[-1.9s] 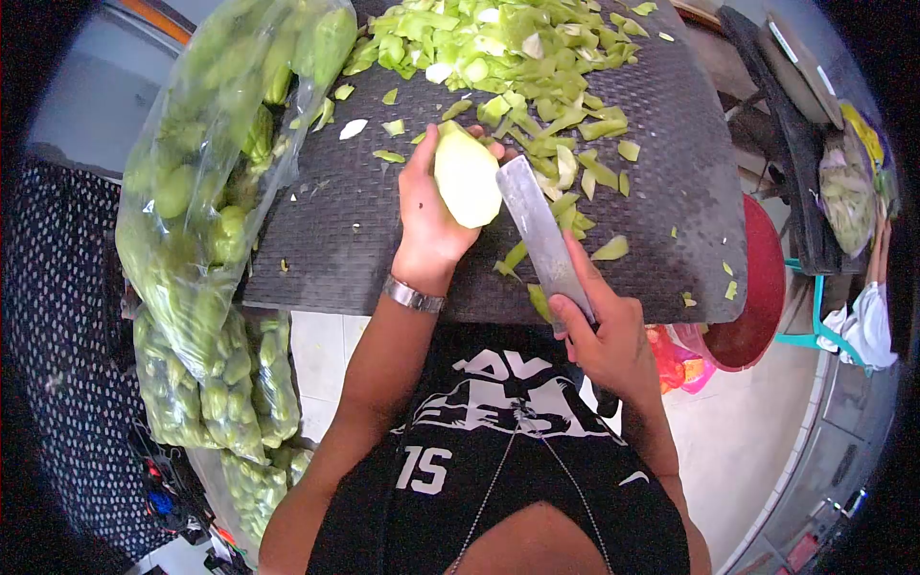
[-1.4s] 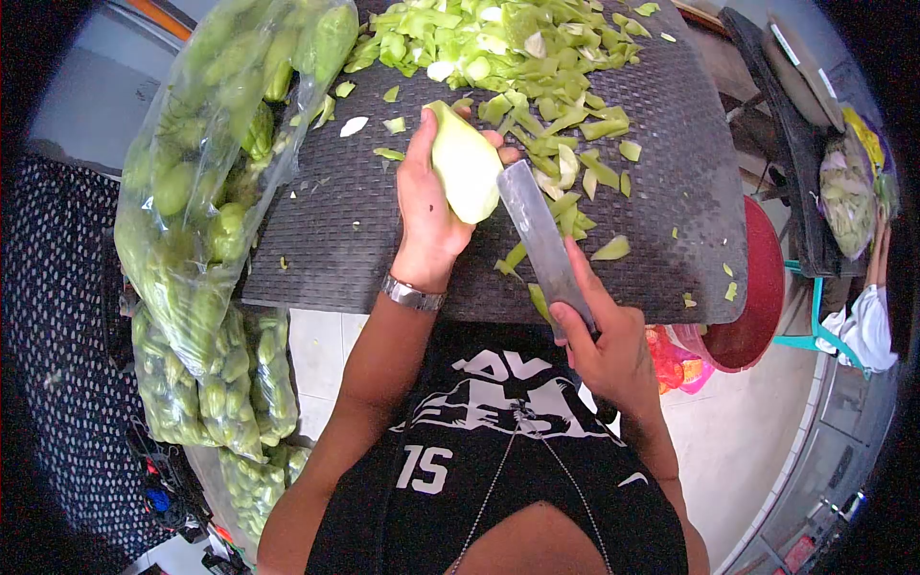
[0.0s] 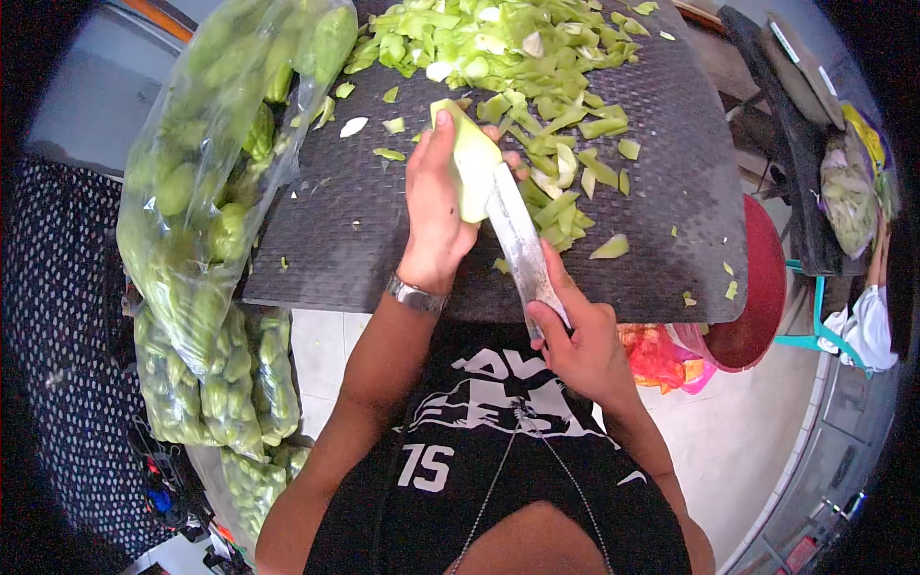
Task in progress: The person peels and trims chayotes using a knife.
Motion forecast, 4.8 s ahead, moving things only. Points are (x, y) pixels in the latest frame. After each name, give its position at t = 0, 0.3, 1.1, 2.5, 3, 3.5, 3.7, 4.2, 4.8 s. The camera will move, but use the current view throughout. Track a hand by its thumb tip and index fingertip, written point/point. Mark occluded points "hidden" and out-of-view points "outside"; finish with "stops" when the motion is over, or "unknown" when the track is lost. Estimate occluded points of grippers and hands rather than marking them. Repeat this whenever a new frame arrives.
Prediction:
large steel knife with black handle: (523, 250) (522, 243) (552, 242) (494, 243) (535, 227) (557, 203) (571, 205) (581, 209) (589, 166)
pale peeled chayote: (471, 162) (470, 161) (467, 168) (440, 178) (437, 189) (428, 194) (429, 197) (379, 123) (803, 236)
left hand: (436, 119)/(470, 115) (431, 118)/(470, 111) (422, 123)/(468, 126) (385, 141)/(431, 136) (393, 151)/(425, 148) (408, 154)/(436, 161) (411, 157)/(439, 161) (352, 94)/(370, 86) (801, 211)/(800, 227)
right hand: (533, 310)/(545, 243) (538, 298)/(545, 232) (561, 275)/(552, 223) (541, 289)/(510, 242) (541, 271)/(547, 214) (548, 243)/(567, 202) (561, 244)/(579, 209) (573, 239)/(580, 208) (572, 251)/(595, 215)

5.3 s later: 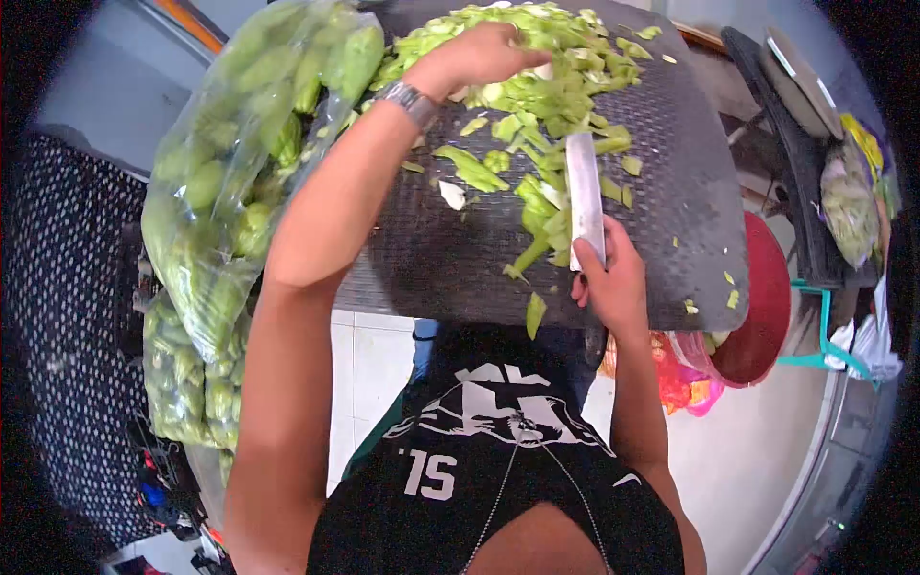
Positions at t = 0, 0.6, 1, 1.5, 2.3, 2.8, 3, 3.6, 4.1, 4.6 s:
large steel knife with black handle: (586, 218) (586, 214) (586, 213) (589, 220) (636, 180) (492, 250) (539, 180) (579, 152) (598, 191) (490, 276)
green ridged chayote: (286, 141) (280, 126) (305, 124) (424, 169) (482, 208) (515, 218) (508, 247) (456, 190) (474, 217) (512, 224)
left hand: (546, 48)/(519, 42) (296, 128)/(269, 139) (326, 129)/(294, 124) (412, 125)/(430, 141) (517, 241)/(505, 192) (538, 263)/(509, 200) (533, 276)/(507, 220) (373, 176)/(459, 150) (427, 202)/(484, 187) (469, 181)/(536, 191)
right hand: (576, 242)/(585, 221) (577, 245)/(584, 222) (578, 244)/(588, 221) (586, 240)/(589, 221) (597, 220)/(569, 231) (502, 285)/(565, 257) (553, 203)/(597, 216) (598, 184)/(603, 235) (597, 199)/(606, 253) (504, 308)/(570, 267)

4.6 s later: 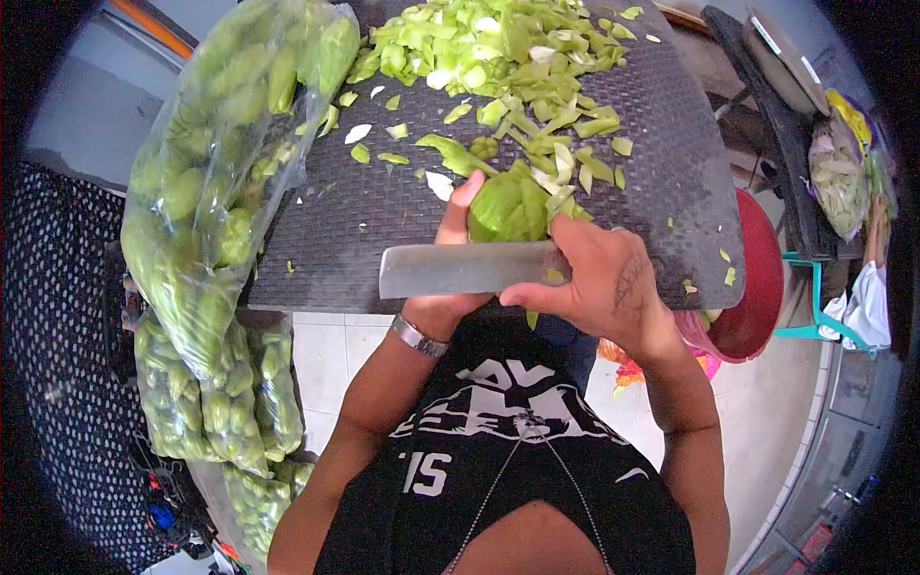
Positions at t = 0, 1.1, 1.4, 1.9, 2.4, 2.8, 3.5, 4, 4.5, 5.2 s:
large steel knife with black handle: (489, 269) (528, 175) (478, 267) (540, 158) (537, 154) (486, 230) (511, 225) (541, 154) (520, 201) (483, 283)
green ridged chayote: (507, 213) (468, 209) (484, 218) (483, 241) (445, 205) (474, 214) (483, 232) (451, 235) (448, 230) (493, 240)
left hand: (459, 171)/(530, 177) (484, 241)/(484, 186) (511, 251)/(482, 189) (522, 289)/(482, 208) (412, 236)/(449, 163) (500, 242)/(476, 193) (513, 251)/(480, 211) (490, 241)/(460, 209) (390, 207)/(454, 189) (441, 230)/(488, 220)
right hand: (507, 302)/(570, 255) (557, 204)/(588, 224) (503, 295)/(560, 248) (573, 190)/(579, 184) (570, 181)/(580, 212) (510, 254)/(566, 239) (518, 251)/(564, 225) (578, 183)/(601, 200) (601, 212)/(603, 272) (494, 323)/(555, 305)

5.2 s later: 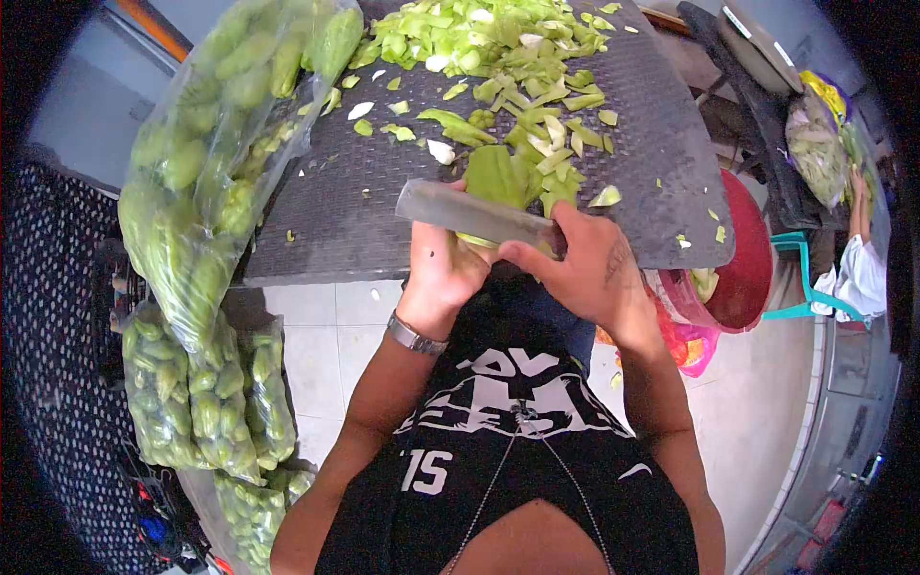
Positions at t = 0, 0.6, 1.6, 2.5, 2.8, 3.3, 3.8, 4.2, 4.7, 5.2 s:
large steel knife with black handle: (492, 220) (477, 232) (539, 126) (467, 185) (550, 119) (462, 230) (456, 240) (464, 223) (501, 173) (531, 133)
green ridged chayote: (497, 187) (485, 197) (450, 185) (480, 218) (473, 208) (464, 192) (466, 194) (474, 205) (466, 204) (468, 222)
left hand: (448, 177)/(491, 170) (439, 183)/(487, 174) (404, 161)/(446, 151) (441, 181)/(475, 174) (437, 166)/(490, 170) (428, 158)/(480, 159) (437, 172)/(465, 158) (442, 199)/(462, 170) (429, 165)/(476, 165) (435, 177)/(492, 181)
right hand: (507, 254)/(562, 243) (496, 253)/(552, 230) (546, 137)/(559, 170) (486, 221)/(537, 206) (555, 95)/(558, 163) (477, 261)/(525, 234) (477, 268)/(533, 238) (483, 256)/(536, 228) (511, 176)/(535, 198) (535, 161)/(557, 179)

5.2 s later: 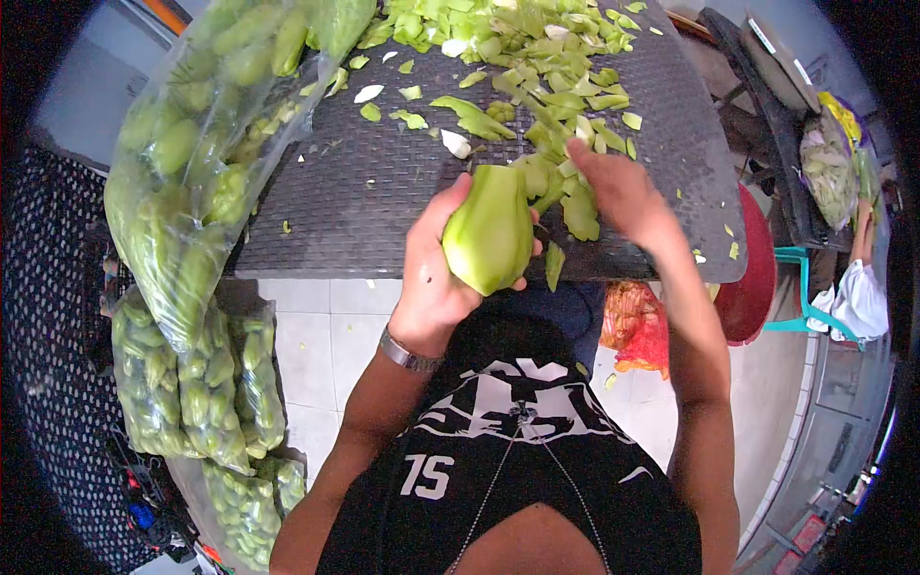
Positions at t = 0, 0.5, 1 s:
large steel knife with black handle: (558, 132) (591, 151) (473, 243)
green ridged chayote: (489, 229) (461, 204) (472, 198)
left hand: (455, 176)/(517, 184) (424, 169)/(465, 158) (429, 164)/(481, 164)
right hand: (563, 165)/(579, 183) (617, 124)/(603, 194) (495, 279)/(556, 254)

